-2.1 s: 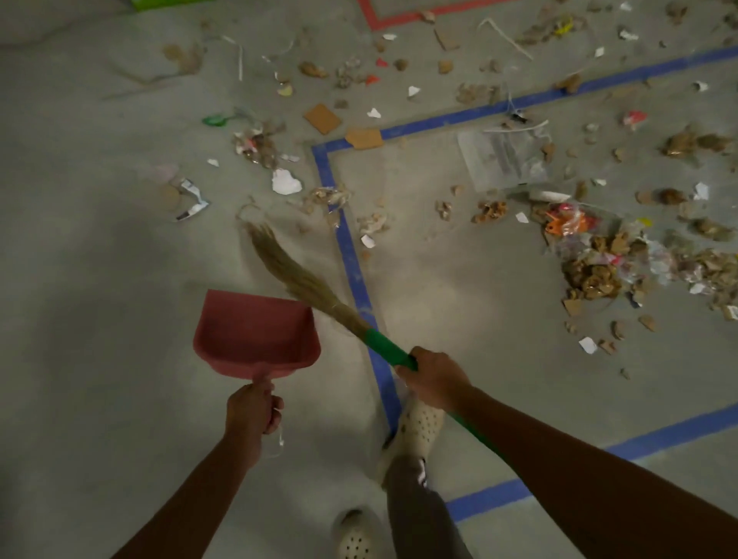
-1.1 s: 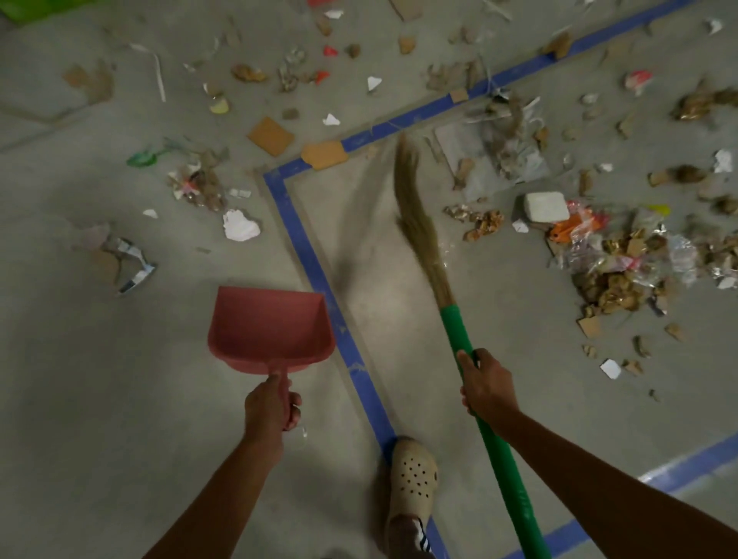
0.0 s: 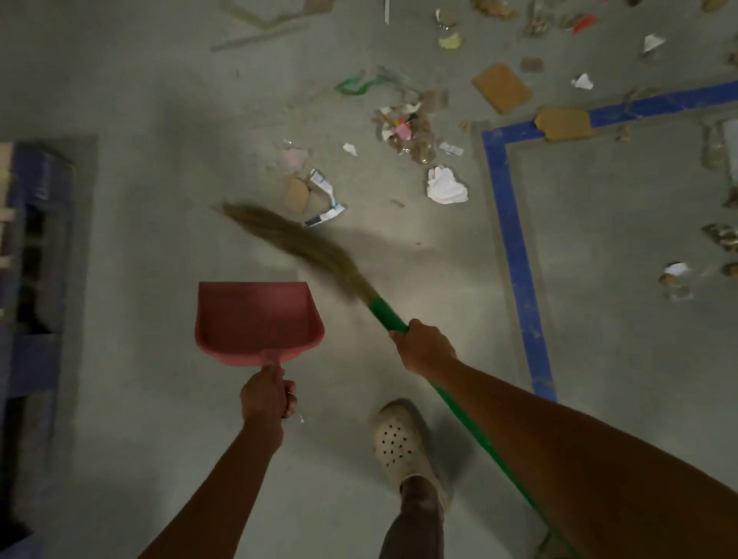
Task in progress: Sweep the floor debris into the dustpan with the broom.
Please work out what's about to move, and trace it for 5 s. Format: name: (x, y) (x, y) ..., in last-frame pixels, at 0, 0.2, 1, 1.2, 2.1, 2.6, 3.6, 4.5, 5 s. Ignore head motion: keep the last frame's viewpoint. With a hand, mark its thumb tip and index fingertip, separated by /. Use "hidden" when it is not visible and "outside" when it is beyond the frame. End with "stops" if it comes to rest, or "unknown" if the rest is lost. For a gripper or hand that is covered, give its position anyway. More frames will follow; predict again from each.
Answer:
red dustpan: (259, 325) (259, 303) (318, 264) (321, 253) (218, 178) (250, 122) (347, 17) (204, 30) outside
straw broom with green handle: (377, 305) (429, 286) (454, 286) (518, 268) (337, 165) (404, 134) (506, 81) (371, 36) outside
green wrapper: (357, 85) (357, 85) (357, 85) (357, 85) (357, 85) (389, 63) (499, 45) stops
left hand: (275, 366)/(285, 377) (273, 346)/(283, 357) (325, 303)/(332, 323) (326, 292)/(334, 312) (232, 218)/(243, 239) (257, 162)/(264, 179) (337, 59)/(336, 80) (206, 61)/(215, 83) (186, 17)/(193, 33)
right hand: (392, 329)/(409, 337) (435, 311)/(446, 328) (466, 313)/(477, 331) (526, 294)/(533, 318) (357, 193)/(374, 210) (409, 153)/(418, 176) (492, 113)/(476, 131) (366, 53)/(366, 83) outside/(301, 23)

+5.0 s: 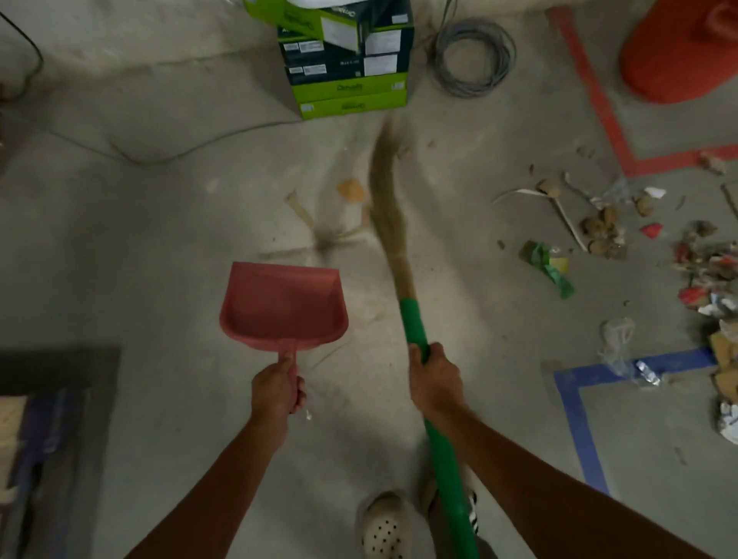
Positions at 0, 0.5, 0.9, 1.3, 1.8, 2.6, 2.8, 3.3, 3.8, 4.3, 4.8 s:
red dustpan: (285, 309) (316, 306) (414, 232) (435, 215) (437, 234) (526, 174) (520, 155) (508, 156) (568, 159) (690, 164) (696, 206)
straw broom with green handle: (409, 307) (445, 286) (573, 278) (527, 263) (555, 319) (664, 297) (658, 267) (583, 194) (716, 288) outside outside
left hand: (292, 354)/(301, 374) (321, 345)/(329, 366) (408, 275)/(414, 296) (433, 251)/(438, 274) (429, 265)/(426, 287) (506, 209)/(502, 232) (501, 191)/(497, 212) (493, 191)/(496, 205) (549, 191)/(548, 206) (654, 194)/(651, 207) (658, 225)/(648, 241)
right hand: (415, 345)/(419, 359) (443, 306)/(443, 325) (566, 312)/(556, 328) (533, 297)/(530, 313) (557, 343)/(551, 362) (646, 328)/(623, 335) (642, 294)/(617, 306) (585, 214)/(580, 235) (709, 300)/(683, 320) outside outside

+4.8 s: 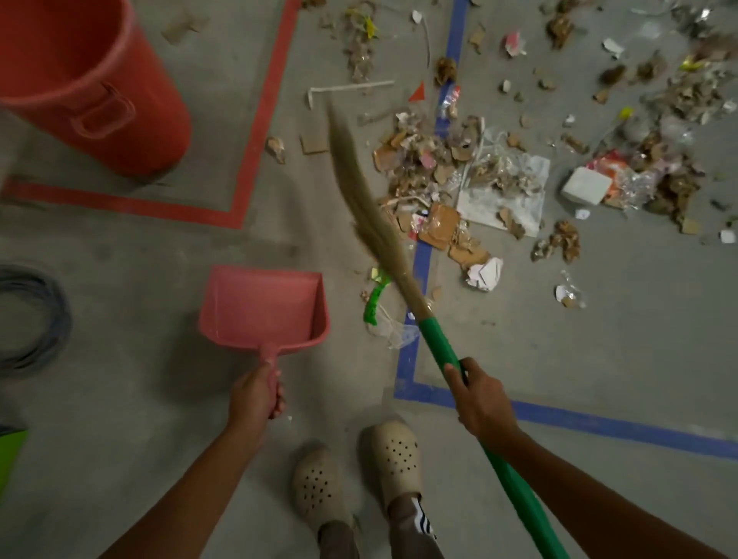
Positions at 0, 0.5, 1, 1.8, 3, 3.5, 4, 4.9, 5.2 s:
red dustpan: (265, 311) (306, 328) (359, 266) (385, 327) (482, 223) (459, 186) (410, 144) (389, 146) (373, 116)
straw broom with green handle: (429, 326) (460, 350) (552, 271) (534, 363) (610, 308) (556, 358) (528, 178) (455, 229) (492, 129)
green wrapper: (376, 296) (376, 296) (515, 151) (503, 159) stops
white foam block: (587, 186) (587, 186) (587, 186) (587, 186) (587, 186) (587, 186) (597, 150) (610, 108) (610, 108)
flat clear plastic bag: (504, 190) (504, 190) (543, 194) (532, 182) (532, 182) (532, 182) (532, 182) (532, 182) (566, 97)
left hand: (269, 356)/(280, 377) (305, 364)/(311, 387) (355, 304)/(361, 326) (384, 350)/(387, 379) (468, 253)/(466, 275) (433, 216)/(432, 232) (390, 174)/(389, 193) (371, 175)/(370, 193) (358, 151)/(359, 169)
right hand: (447, 362)/(453, 376) (476, 369)/(487, 381) (561, 298)/(559, 316) (554, 384)/(563, 400) (584, 350)/(590, 366) (508, 355)/(506, 368) (499, 200)/(511, 208) (423, 245)/(421, 252) (462, 160)/(469, 169)

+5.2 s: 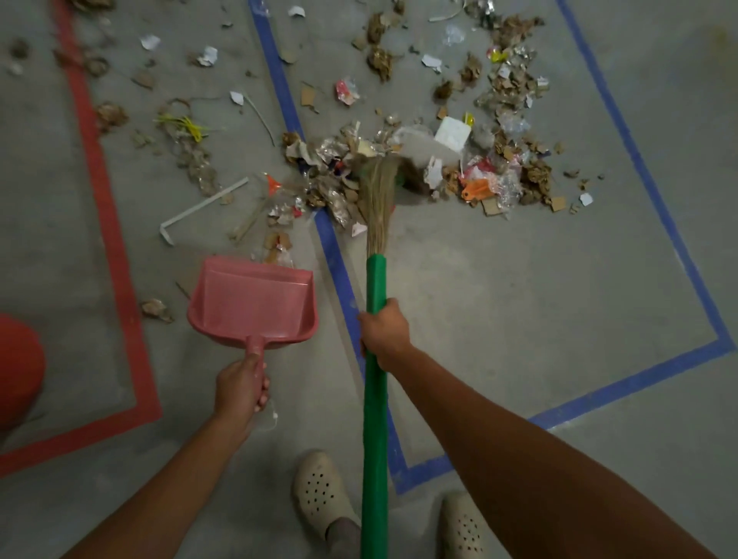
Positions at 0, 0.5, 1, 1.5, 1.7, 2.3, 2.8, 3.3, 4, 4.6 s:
red dustpan: (254, 303) (196, 314) (212, 360) (285, 249) (299, 229) (248, 311) (155, 460) (159, 420) (245, 267) (116, 330)
straw broom with green handle: (376, 271) (315, 261) (329, 306) (414, 192) (431, 167) (337, 253) (244, 376) (320, 273) (367, 201) (174, 279)
bent white plastic strip: (204, 204) (204, 204) (204, 204) (204, 204) (204, 204) (204, 204) (204, 204) (253, 136) (329, 55) (329, 55)
left hand: (256, 348)/(266, 368) (205, 356)/(224, 375) (235, 379)/(256, 392) (298, 274)/(314, 292) (309, 254)/(325, 274) (267, 337)/(286, 356) (182, 478)/(209, 489) (182, 441)/(209, 457) (260, 290)/(281, 310) (142, 344)/(167, 357)
right hand: (363, 316)/(373, 316) (320, 297)/(338, 308) (348, 317)/(360, 319) (421, 207)/(432, 222) (438, 186)/(444, 202) (362, 279)/(372, 287) (268, 388)/(288, 386) (328, 292)/(341, 309) (386, 228)/(394, 238) (201, 291)/(224, 292)

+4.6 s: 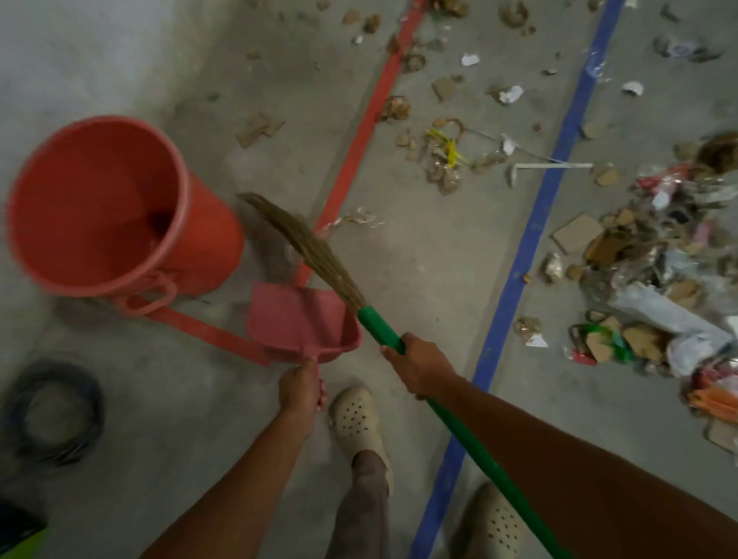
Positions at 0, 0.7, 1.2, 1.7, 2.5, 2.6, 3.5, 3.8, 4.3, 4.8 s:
red dustpan: (302, 324) (317, 267) (409, 282) (550, 346) (636, 345) (626, 344) (344, 202) (288, 179) (280, 140) (258, 153)
straw broom with green handle: (369, 316) (512, 275) (513, 338) (714, 451) outside outside (486, 235) (403, 181) (363, 127) (326, 139)
green wrapper: (605, 340) (605, 340) (605, 340) (696, 353) outside outside hidden hidden hidden hidden
flat clear plastic bag: (669, 315) (669, 315) (669, 315) (669, 315) outside (721, 289) stops
left hand: (310, 349)/(319, 376) (317, 299)/(319, 323) (400, 313)/(401, 339) (536, 377)/(536, 402) (618, 375)/(611, 402) (612, 373)/(601, 401) (340, 229)/(345, 264) (291, 212)/(299, 237) (289, 159)/(305, 187) (263, 163)/(279, 199)
right hand: (383, 345)/(397, 354) (508, 305)/(504, 328) (518, 374)/(524, 389) (718, 481)/(722, 501) outside outside (486, 277)/(502, 293) (410, 226)/(425, 240) (379, 148)/(394, 169) (339, 158)/(346, 166)

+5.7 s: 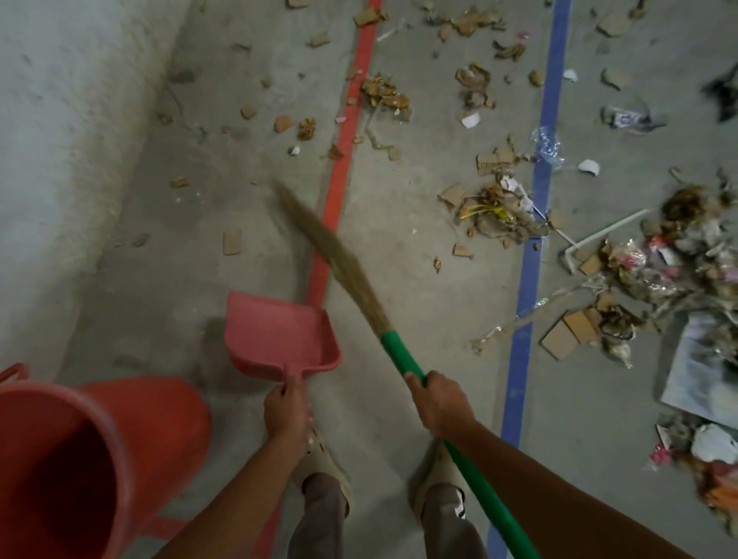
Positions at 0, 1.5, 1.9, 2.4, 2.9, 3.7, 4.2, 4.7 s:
red dustpan: (283, 338) (189, 324) (165, 300) (110, 294) (104, 307) (155, 208) (274, 133) (251, 134)
straw broom with green handle: (391, 340) (266, 299) (290, 277) (192, 267) (213, 250) (263, 188) (448, 142) (368, 191)
left hand: (290, 362)/(307, 396) (209, 354)/(229, 382) (186, 337)/(196, 354) (136, 316)/(152, 337) (134, 335)/(140, 346) (170, 241)/(182, 257) (278, 173)/(282, 185) (258, 165)/(264, 200)
right hand: (409, 371)/(422, 393) (284, 319)/(304, 337) (294, 299)/(307, 326) (206, 290)/(229, 306) (219, 267)/(239, 287) (262, 202)/(276, 230) (436, 160)/(431, 191) (373, 215)/(387, 240)

